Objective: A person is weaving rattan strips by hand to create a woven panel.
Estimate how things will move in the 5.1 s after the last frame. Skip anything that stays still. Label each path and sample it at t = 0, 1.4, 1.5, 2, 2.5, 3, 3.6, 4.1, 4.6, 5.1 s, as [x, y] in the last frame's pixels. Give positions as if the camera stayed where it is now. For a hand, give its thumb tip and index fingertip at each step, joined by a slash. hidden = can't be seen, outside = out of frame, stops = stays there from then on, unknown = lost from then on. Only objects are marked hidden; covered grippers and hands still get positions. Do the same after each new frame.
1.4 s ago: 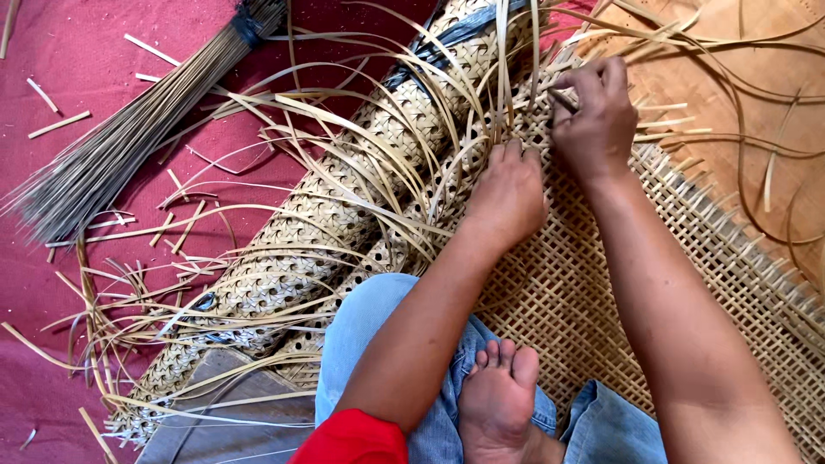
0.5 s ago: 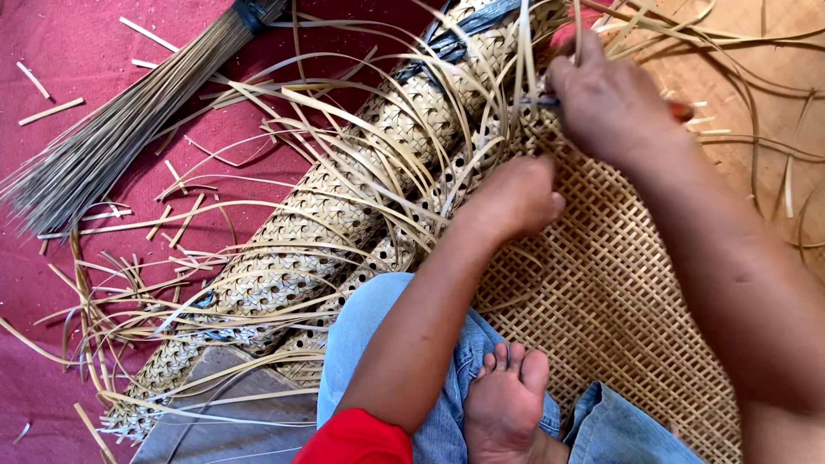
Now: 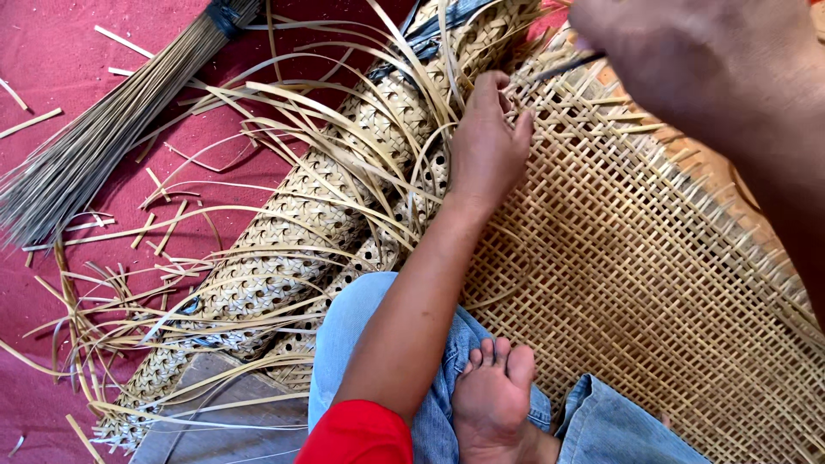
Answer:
red-handled knife: [619, 49] [609, 120] [600, 104] [630, 78] [614, 82] [618, 74] [621, 86] [618, 37] [616, 64] [619, 76]
left hand: [530, 113]/[512, 80] [547, 136]/[555, 145] [532, 122]/[532, 136] [507, 113]/[502, 125] [501, 110]/[499, 126] [498, 111]/[493, 122] [509, 108]/[496, 111] [484, 126]/[486, 117] stops
right hand: [643, 16]/[632, 43] [562, 126]/[560, 127] [544, 103]/[561, 105] [548, 91]/[559, 95] [532, 98]/[558, 102] [531, 91]/[552, 91] [532, 93]/[555, 94] [533, 83]/[548, 76] [531, 86]/[561, 91] [528, 86]/[555, 89]

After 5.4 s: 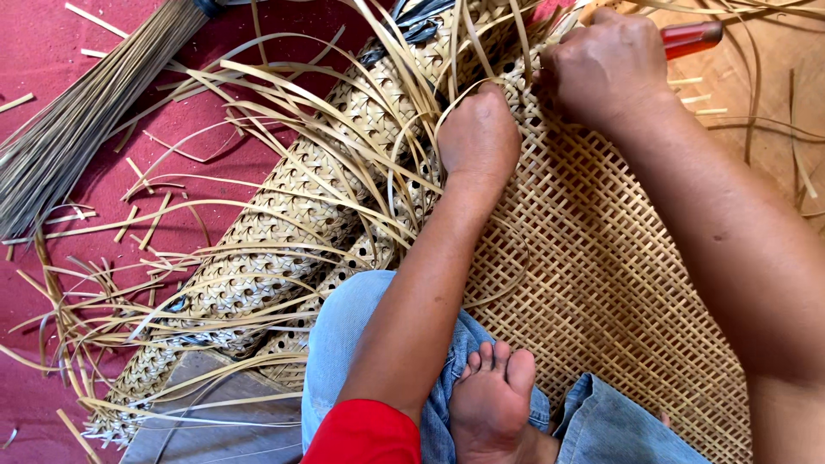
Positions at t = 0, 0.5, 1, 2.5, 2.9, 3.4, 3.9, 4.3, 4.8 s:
red-handled knife: [642, 49] [641, 49] [647, 33] [645, 22] outside [634, 27] [648, 11] [653, 19] [660, 30]
left hand: [484, 115]/[491, 103] [482, 115]/[490, 108] [482, 115]/[491, 106] [492, 128]/[499, 122] [489, 126]/[499, 122] [487, 125]/[501, 127] [485, 129]/[496, 120] stops
right hand: [545, 72]/[564, 71] [542, 75]/[569, 76] [560, 67]/[576, 69] [560, 65]/[563, 66] [548, 62]/[576, 57] [553, 64]/[560, 66] [554, 58]/[581, 69] [538, 48]/[551, 57] [521, 76]/[564, 53]

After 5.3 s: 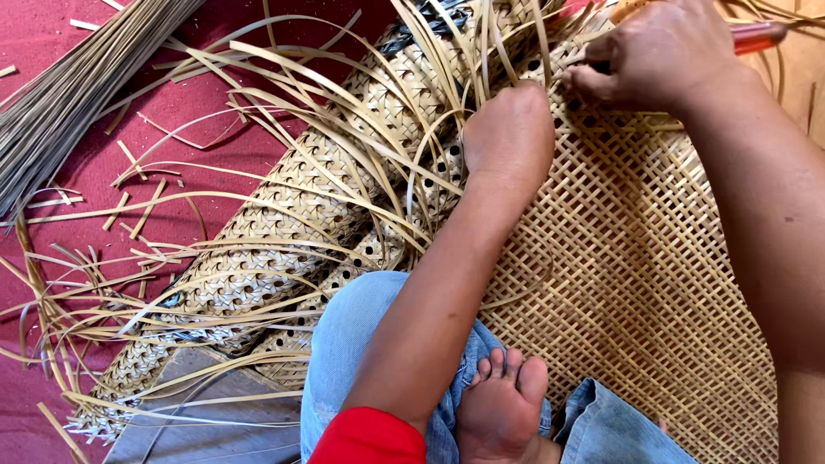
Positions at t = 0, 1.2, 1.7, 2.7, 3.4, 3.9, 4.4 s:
red-handled knife: [703, 45] outside [675, 119] [645, 87] [758, 156] [686, 128] [696, 66]
thin rattan strip: [632, 119] [688, 96] [587, 53] hidden hidden hidden hidden
thin rattan strip: hidden hidden hidden hidden [681, 96] [671, 25] [663, 28]
left hand: [519, 119]/[529, 109] [535, 92]/[536, 102] [523, 100]/[530, 96] [546, 124]/[560, 110] [655, 133]/[630, 145] [570, 106]/[556, 118] [560, 101]/[550, 117]
right hand: [571, 74]/[598, 66] [814, 105]/[823, 127] [618, 85]/[612, 59] [599, 83]/[605, 91] [700, 106]/[707, 113] [614, 75]/[632, 106] [581, 81]/[610, 87]

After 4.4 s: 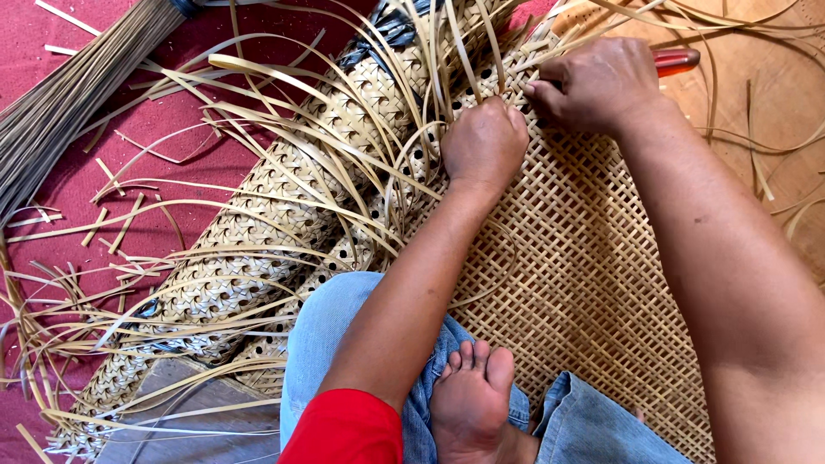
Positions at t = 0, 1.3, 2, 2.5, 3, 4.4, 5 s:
red-handled knife: [627, 68] [623, 74] [643, 58] [630, 59] [636, 71] outside [660, 78]
thin rattan strip: [593, 36] [606, 28] [606, 22] [599, 25] [602, 23] hidden hidden
left hand: [508, 105]/[503, 120] [503, 106]/[499, 115] [507, 100]/[501, 109] [509, 97]/[502, 104] [510, 105]/[512, 93] [604, 123]/[610, 75] [545, 92]/[529, 96]
right hand: [527, 86]/[555, 91] [546, 81]/[567, 92] [543, 70]/[568, 77] [522, 74]/[551, 74] [530, 65]/[568, 64] [789, 99]/[802, 110] [584, 74]/[595, 88]

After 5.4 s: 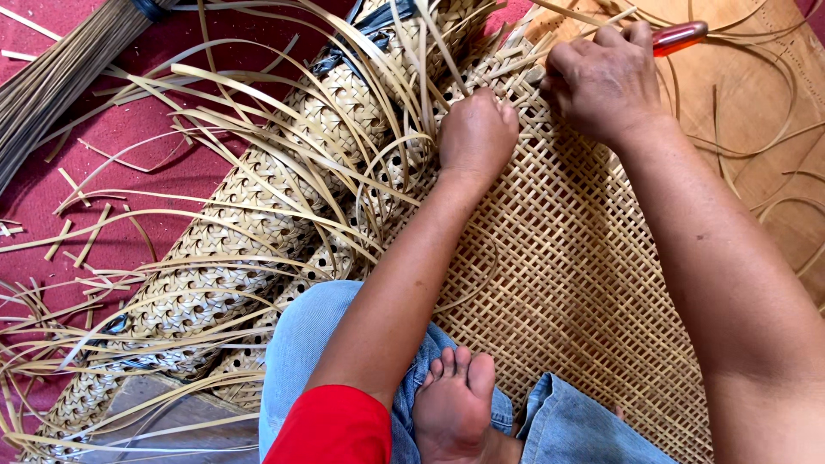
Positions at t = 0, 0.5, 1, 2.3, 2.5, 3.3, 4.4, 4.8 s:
red-handled knife: [632, 49] [612, 55] [653, 49] [588, 90] [590, 93] [659, 85] [671, 58] [630, 100]
thin rattan strip: hidden hidden hidden hidden hidden hidden [595, 65] [624, 79]
left hand: [506, 108]/[499, 117] [510, 107]/[503, 127] [511, 100]/[505, 115] [512, 99]/[517, 97] [513, 84]/[523, 67] [472, 50]/[487, 59] [586, 70]/[587, 66] [513, 88]/[496, 90]
right hand: [545, 79]/[563, 73] [540, 88]/[553, 80] [555, 71]/[574, 69] [547, 82]/[553, 78] [546, 83]/[557, 87] [600, 64]/[609, 56] [603, 56]/[606, 59] [563, 59]/[580, 76]

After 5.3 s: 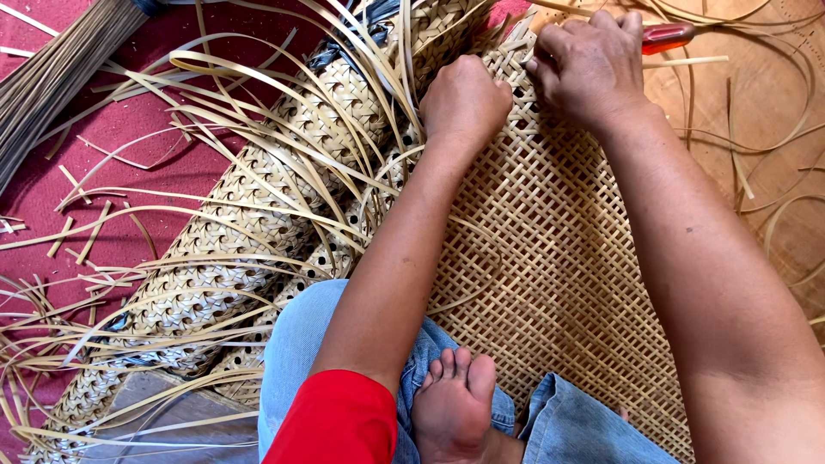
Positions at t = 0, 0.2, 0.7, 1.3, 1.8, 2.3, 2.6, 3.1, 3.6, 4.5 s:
red-handled knife: [621, 44] [617, 38] [612, 41] [622, 39] [609, 48] [614, 52] [616, 54] [630, 49] [590, 70] [704, 42]
left hand: [501, 84]/[486, 90] [500, 84]/[487, 93] [497, 81]/[492, 93] [498, 71]/[483, 81] [478, 94]/[489, 79] [492, 88]/[494, 80] [498, 88]/[494, 72] [481, 82]/[490, 76] [517, 82]/[497, 68] [495, 67]/[494, 81]
right hand: [530, 60]/[549, 54] [528, 63]/[547, 57] [528, 64]/[541, 61] [526, 58]/[545, 61] [532, 61]/[545, 59] [530, 62]/[546, 60] [529, 62]/[546, 61] [539, 49]/[553, 49] [526, 64]/[528, 40] [650, 30]/[697, 22]

